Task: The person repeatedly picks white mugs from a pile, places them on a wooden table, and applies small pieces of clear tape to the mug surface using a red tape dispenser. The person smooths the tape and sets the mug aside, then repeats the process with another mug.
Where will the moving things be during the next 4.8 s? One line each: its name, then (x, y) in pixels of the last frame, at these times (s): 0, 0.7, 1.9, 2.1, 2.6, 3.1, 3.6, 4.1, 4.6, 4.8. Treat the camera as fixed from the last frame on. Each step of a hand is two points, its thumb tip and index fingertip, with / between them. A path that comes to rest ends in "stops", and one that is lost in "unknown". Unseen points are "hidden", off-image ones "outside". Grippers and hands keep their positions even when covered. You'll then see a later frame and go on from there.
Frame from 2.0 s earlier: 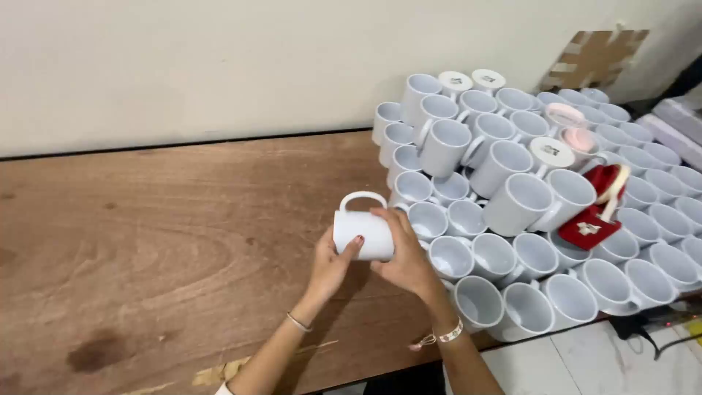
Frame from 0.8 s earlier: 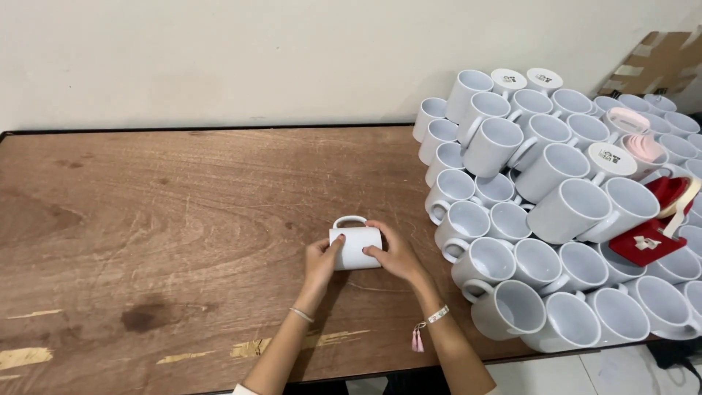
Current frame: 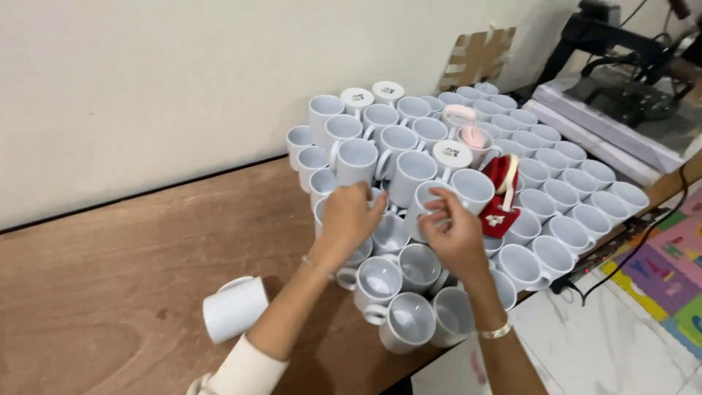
printed mug holding pink papers: (458, 118) (450, 123) (265, 163) (210, 197) (217, 227) (228, 223) stops
cartoon-printed mug holding pink papers: (474, 144) (464, 146) (310, 189) (249, 207) (253, 238) (270, 236) stops
red tape dispenser: (499, 197) (499, 197) (499, 197) (499, 197) (499, 197) (499, 197) (505, 190) (503, 192) (399, 141) (265, 175)
left hand: (383, 195)/(367, 202) (448, 133)/(449, 133) (257, 182)/(266, 170) (206, 216)/(214, 203) (214, 237)/(218, 232) (258, 215)/(257, 191) (503, 227)/(513, 208) (495, 212)/(504, 203) (406, 195)/(406, 172) (278, 220)/(277, 201)
right hand: (421, 220)/(431, 192) (464, 161)/(474, 109) (293, 204)/(296, 136) (230, 232)/(225, 162) (232, 252)/(242, 204) (253, 228)/(259, 170) (496, 238)/(530, 213) (495, 219)/(524, 209) (398, 192)/(435, 165) (272, 221)/(299, 193)

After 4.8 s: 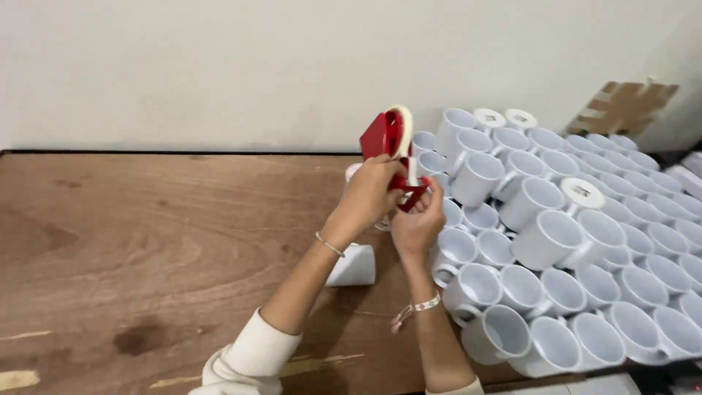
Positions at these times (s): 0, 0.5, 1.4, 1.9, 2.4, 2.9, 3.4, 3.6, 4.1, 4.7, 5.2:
plain white mug: (352, 266) (352, 266) (284, 293) (288, 288) (324, 270) (325, 272) (273, 289) (279, 286) (271, 294) stops
red tape dispenser: (393, 154) (293, 201) (285, 207) stops
pale pink transfer paper sheet: hidden hidden hidden hidden (359, 188) (365, 182) (288, 268) (284, 282) (280, 293) stops
left hand: (399, 194)/(403, 178) (302, 223)/(302, 211) (295, 297)/(289, 286) (295, 293)/(291, 284) (328, 280)/(323, 275) (330, 278)/(325, 270) (261, 270)/(275, 272) (277, 281)/(277, 278) (257, 295)/(234, 283) (286, 307)/(272, 277) (287, 308)/(273, 279)
right hand: (393, 193)/(423, 176) (292, 230)/(314, 208) (297, 297)/(303, 268) (337, 174)/(333, 165) (372, 187)/(359, 182) (376, 169)/(373, 168) (273, 287)/(267, 277) (255, 318)/(255, 301) (289, 295)/(291, 267) (316, 290)/(308, 273) (316, 290)/(308, 275)

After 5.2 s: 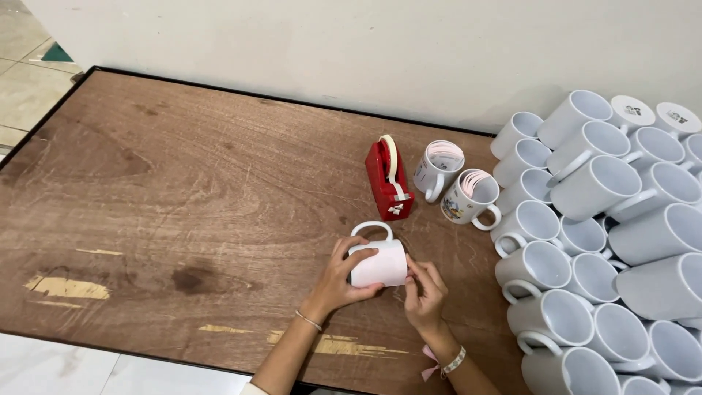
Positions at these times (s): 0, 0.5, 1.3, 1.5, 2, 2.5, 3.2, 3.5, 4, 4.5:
small piece of tape: hidden hidden hidden hidden hidden hidden (405, 204) (408, 214) (412, 225) (384, 244)
right hand: (412, 274)/(408, 257) (409, 277)/(407, 257) (412, 276)/(405, 263) (413, 273)/(403, 261) (401, 190)/(400, 190) (405, 208)/(404, 208) (406, 206)/(410, 208) (408, 216)/(409, 215) (416, 226)/(414, 225) (390, 240)/(388, 240)

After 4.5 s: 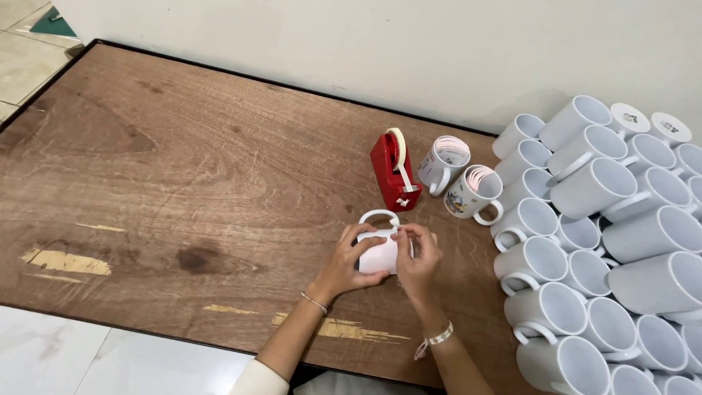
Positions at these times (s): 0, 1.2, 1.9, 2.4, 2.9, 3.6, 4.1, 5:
small piece of tape: (395, 233) (388, 212) hidden hidden hidden hidden hidden (431, 240)
small scrap of tape: hidden hidden hidden (322, 250) (343, 282) (340, 317) stops
left hand: (386, 274)/(383, 241) (385, 210)/(386, 209) (373, 196)/(377, 199) (320, 253)/(324, 247) (339, 279)/(341, 278) (344, 339)/(341, 323) (359, 294)/(346, 263) (382, 268)/(382, 242)
right hand: (401, 229)/(399, 228) (389, 219)/(388, 218) (392, 223)/(385, 221) (383, 213)/(382, 212) (385, 211)/(384, 212) (387, 215)/(385, 213) (385, 215)/(385, 215) (433, 242)/(434, 238)

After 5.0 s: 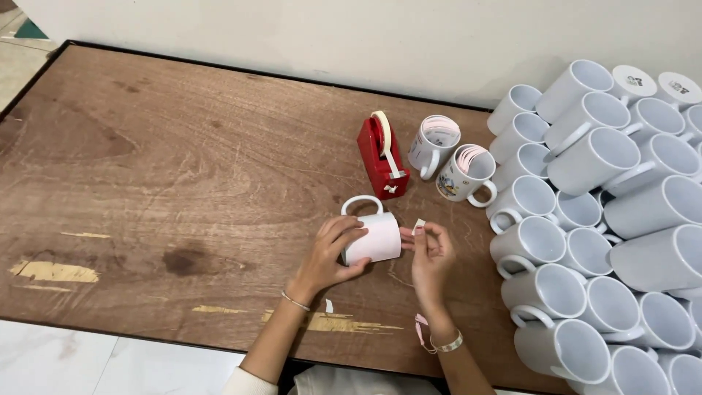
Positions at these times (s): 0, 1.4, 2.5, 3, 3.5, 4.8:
small piece of tape: (419, 226) (396, 212) (413, 234) (408, 238) (404, 235) hidden
right hand: (421, 228)/(422, 224) (397, 217)/(397, 213) (414, 236)/(415, 234) (409, 241)/(410, 238) (405, 239)/(409, 238) (376, 234)/(368, 219)

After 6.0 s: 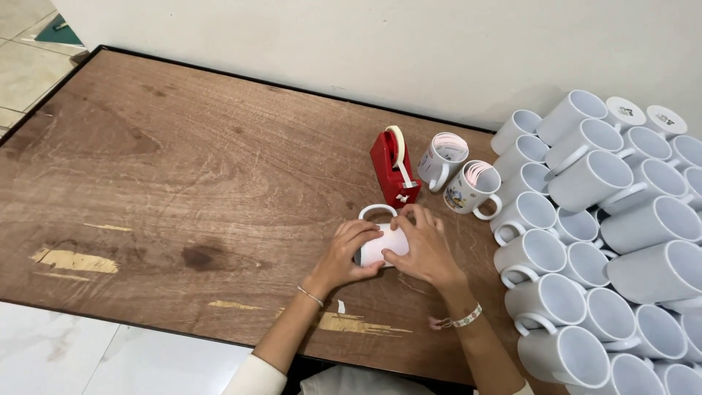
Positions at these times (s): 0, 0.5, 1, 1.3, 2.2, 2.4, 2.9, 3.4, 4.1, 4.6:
pale pink transfer paper sheet: (383, 246) (385, 246) (383, 246) (385, 240) (384, 233) stops
left hand: (383, 263)/(382, 234) (384, 263)/(383, 234) (383, 264)/(383, 235) (382, 254)/(376, 222) (391, 245)/(379, 241) (392, 247)/(381, 243) (386, 243)/(378, 241) stops
right hand: (386, 255)/(395, 233) (387, 256)/(395, 231) (383, 258)/(392, 233) (390, 256)/(390, 225) (402, 251)/(405, 205) (422, 189)/(423, 184) (415, 244)/(411, 233) (416, 255)/(411, 241) (408, 184)/(408, 182) (409, 197)/(407, 197)

